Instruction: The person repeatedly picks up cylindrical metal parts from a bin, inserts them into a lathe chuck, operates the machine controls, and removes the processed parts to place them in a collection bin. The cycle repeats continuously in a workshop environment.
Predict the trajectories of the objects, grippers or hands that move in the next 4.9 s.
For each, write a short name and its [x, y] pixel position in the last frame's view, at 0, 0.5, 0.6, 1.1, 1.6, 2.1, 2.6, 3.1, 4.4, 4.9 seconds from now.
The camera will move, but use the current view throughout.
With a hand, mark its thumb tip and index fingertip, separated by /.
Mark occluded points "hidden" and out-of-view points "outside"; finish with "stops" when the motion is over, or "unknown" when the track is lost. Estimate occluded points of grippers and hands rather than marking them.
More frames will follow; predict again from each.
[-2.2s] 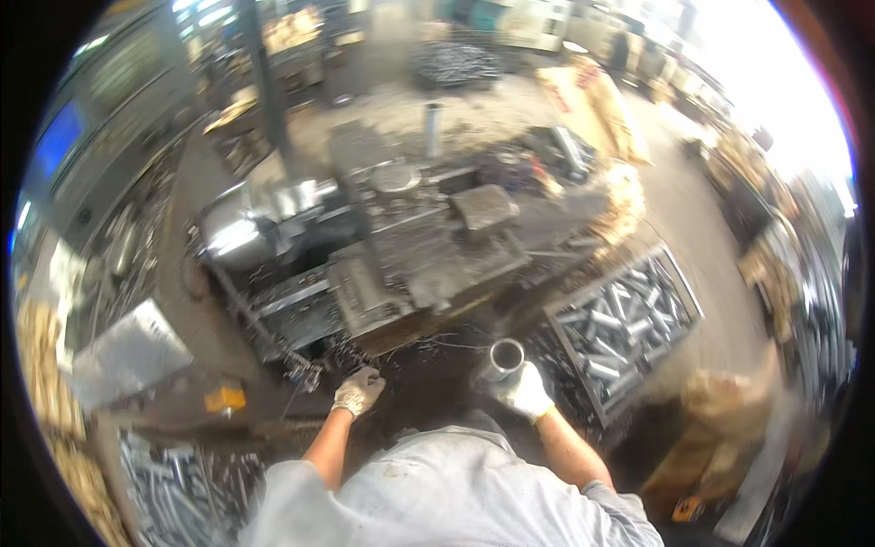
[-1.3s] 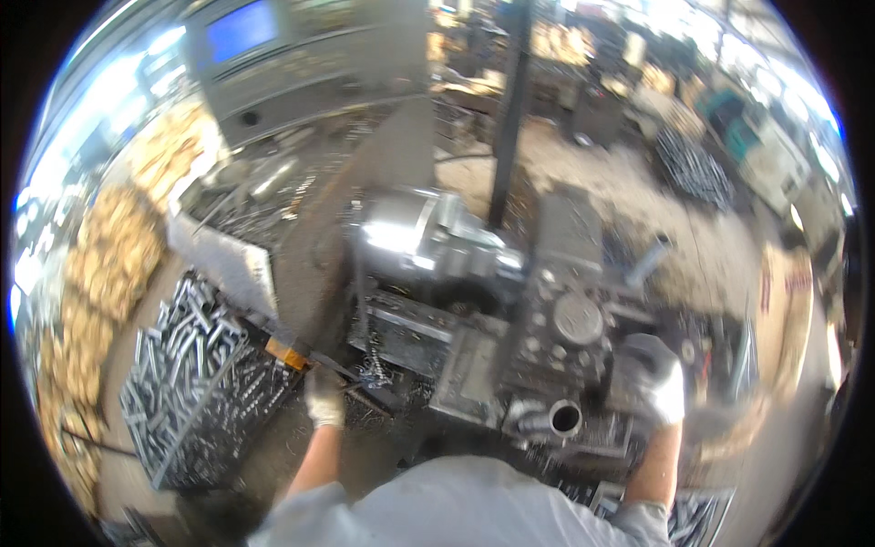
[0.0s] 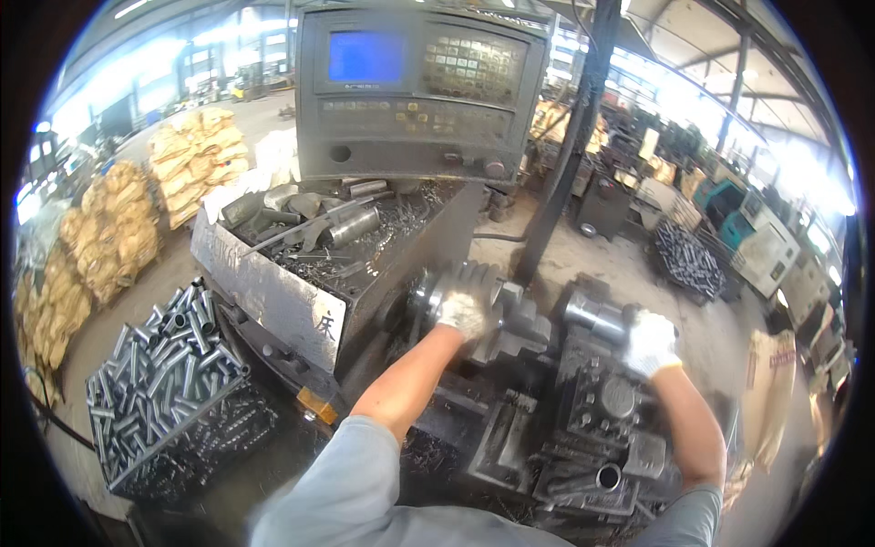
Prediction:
flared steel tube: [588, 481] [588, 481] [588, 481] [588, 481] [570, 469] [454, 430] [562, 316] [541, 337] [552, 334] hidden
flared steel tube: [604, 319] [503, 449] [506, 453] outside hidden hidden hidden hidden hidden hidden
steel half sleeve: [610, 328] [488, 460] [482, 462] [442, 443] [470, 481] [439, 430] [574, 328] hidden hidden hidden
steel half sleeve: hidden hidden hidden [518, 446] [518, 446] [515, 429] [577, 314] hidden hidden hidden
left hand: [497, 307]/[493, 267] [504, 452]/[509, 453] [481, 435]/[490, 448] [448, 413]/[465, 426] [478, 452]/[496, 465] [439, 387]/[463, 408] [467, 378]/[469, 359] [274, 421]/[291, 425] [471, 243]/[465, 207] outside
right hand: [615, 352]/[628, 323] [486, 491]/[491, 474] [489, 503]/[497, 483] outside [546, 477]/[573, 457] [507, 444]/[521, 437] [582, 345]/[587, 307] [554, 359]/[549, 338] [497, 492]/[492, 477] [358, 515]/[351, 508]

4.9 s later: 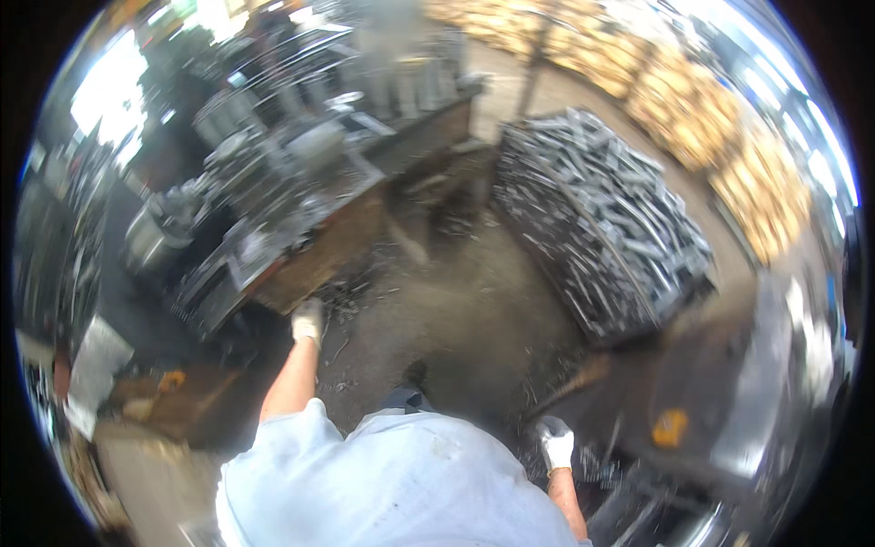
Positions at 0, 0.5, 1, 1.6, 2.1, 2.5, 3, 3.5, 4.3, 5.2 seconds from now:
flared steel tube: hidden hidden hidden [575, 195] [575, 195] [525, 224] [339, 327] [237, 333] [205, 223] [205, 223]
flared steel tube: hidden hidden hidden [674, 226] [669, 213] [678, 237] [604, 206] [325, 184] [262, 199] [262, 199]
flared steel tube: hidden [188, 189] [188, 189] [188, 189] [188, 189] [188, 189] [188, 189] [188, 189] [188, 189] [212, 198]
left hand: [320, 303]/[315, 307] [185, 410]/[182, 421] [295, 335]/[296, 341] [502, 238]/[495, 243] [596, 214]/[601, 189] [538, 214]/[533, 206] [364, 328]/[340, 332] [265, 321]/[253, 327] [196, 256]/[169, 239] [150, 227]/[133, 203]
right hand: [538, 426]/[543, 419] [521, 360]/[523, 360] [526, 313]/[529, 317] [664, 228]/[675, 238] [661, 213]/[668, 224] [675, 240]/[677, 249] [597, 213]/[594, 215] [325, 210]/[318, 200] [209, 169]/[201, 167] [225, 196]/[231, 187]

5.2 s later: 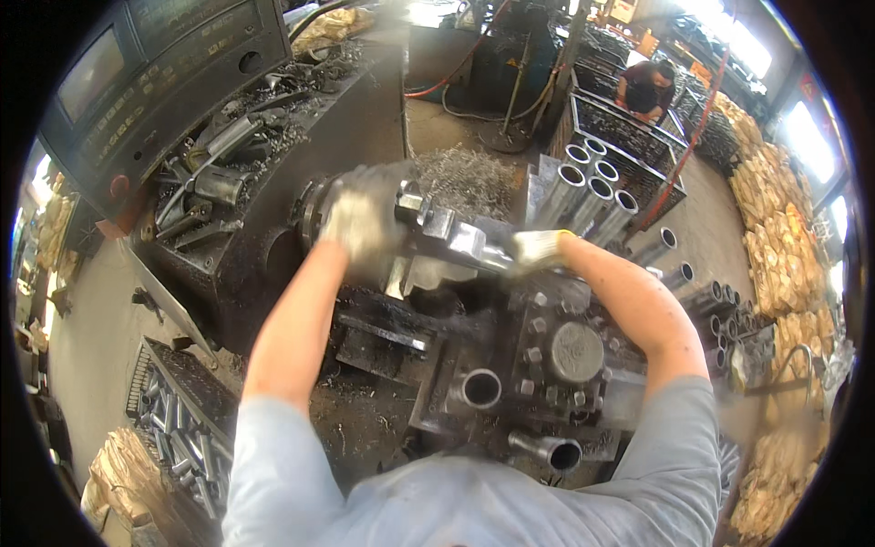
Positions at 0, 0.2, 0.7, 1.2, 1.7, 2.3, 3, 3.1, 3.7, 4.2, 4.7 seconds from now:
flared steel tube: [547, 449] [547, 449] [547, 449] [547, 449] [547, 449] [370, 435] [407, 382] [425, 358] [486, 261] stops
flared steel tube: [492, 256] [491, 258] [513, 316] [434, 406] [563, 488] [541, 448] stops
steel half sleeve: hidden hidden [527, 340] [422, 422] [439, 431] [368, 427] [412, 406] [477, 369] hidden hidden hidden
steel half sleeve: hidden hidden [547, 315] hidden hidden [445, 408] [438, 392] [484, 341] hidden hidden hidden
left hand: [397, 221]/[405, 159] [388, 225]/[387, 171] [443, 342]/[419, 257] [420, 394]/[435, 389] [467, 460]/[452, 404] [336, 385]/[381, 397] [340, 379]/[393, 335] [353, 350]/[386, 329] [253, 396]/[268, 399] [241, 380]/[250, 389] [185, 181]/[161, 149]
right hand: [508, 282]/[521, 271] [509, 288]/[509, 269] [521, 390]/[559, 335] [442, 454]/[448, 445] [541, 496]/[554, 465] [474, 464]/[484, 439] [414, 449]/[430, 381] [480, 395]/[484, 318] [499, 282]/[503, 248] [514, 254]/[520, 216] [626, 424]/[634, 405]

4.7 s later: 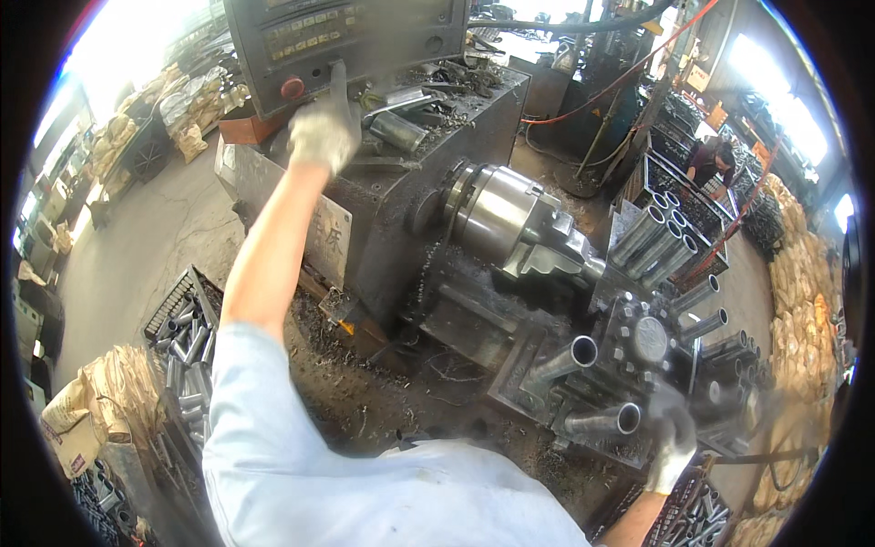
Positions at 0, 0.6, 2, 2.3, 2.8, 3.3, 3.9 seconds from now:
flared steel tube: [604, 421] [606, 421] outside stops
left hand: [348, 116]/[330, 80] [425, 462]/[418, 453] outside outside unknown
right hand: [666, 422]/[673, 408] [593, 438]/[616, 407] outside unknown

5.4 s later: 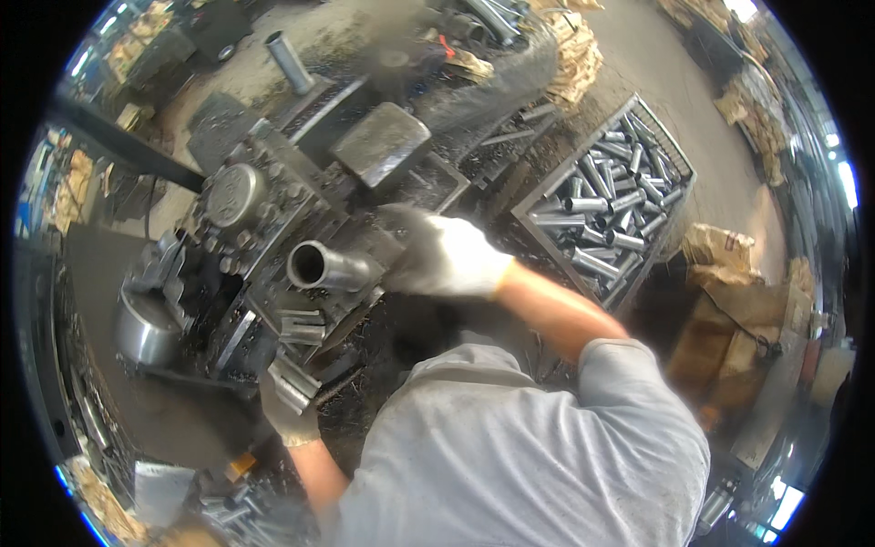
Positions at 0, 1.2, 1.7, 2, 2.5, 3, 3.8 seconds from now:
flared steel tube: [328, 268] [155, 325] [201, 220] [212, 214] [190, 233] [190, 233] hidden
steel half sleeve: [293, 382] [202, 323] hidden hidden hidden hidden hidden
steel half sleeve: [302, 327] [176, 308] hidden hidden hidden hidden hidden
left hand: [258, 370]/[276, 351] [253, 296]/[261, 284] [276, 376]/[273, 371] [267, 481]/[273, 466] [257, 476]/[262, 470] [63, 325]/[36, 332] [468, 505]/[465, 512]
right hand: [407, 273]/[402, 218] [215, 360]/[180, 299] [234, 210]/[218, 197] [245, 208]/[240, 197] [192, 194]/[171, 183] [207, 135]/[182, 122] [155, 451]/[141, 452]

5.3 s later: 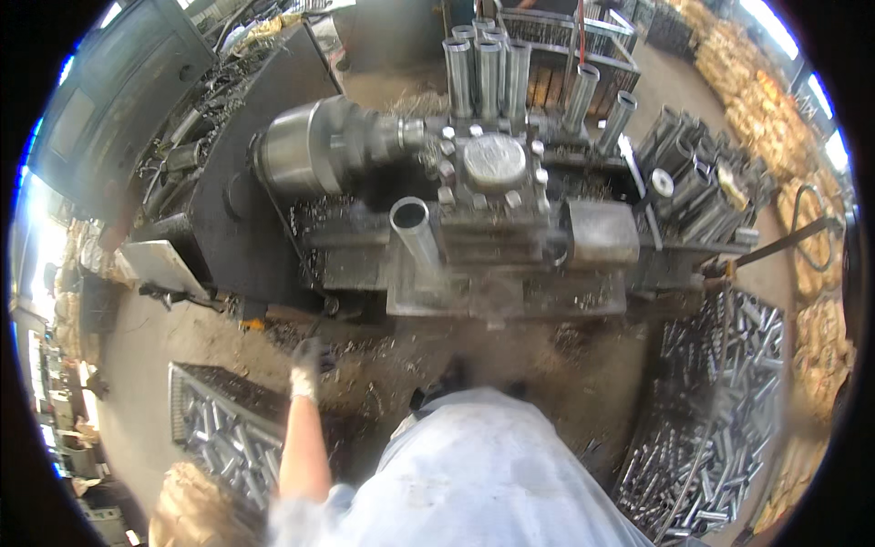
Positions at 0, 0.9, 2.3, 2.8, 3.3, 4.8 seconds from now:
flared steel tube: [417, 237] [417, 237] [417, 237] [417, 237] [417, 237] [341, 290]
flared steel tube: [407, 133] [407, 133] [424, 147] [461, 120] [392, 304] [517, 278]
steel half sleeve: hidden hidden hidden [467, 122] [390, 312] [337, 298]
steel half sleeve: hidden hidden hidden [462, 109] [405, 307] [409, 277]
left hand: [311, 340]/[320, 341] [349, 384]/[350, 376] [330, 172]/[295, 140] [332, 155]/[303, 126] [400, 292]/[401, 283] [312, 260]/[354, 261]
right hand: [715, 175]/[716, 147] [443, 133]/[445, 127] [439, 162]/[443, 156] [488, 126]/[488, 104] [386, 322]/[396, 314] [403, 281]/[416, 279]

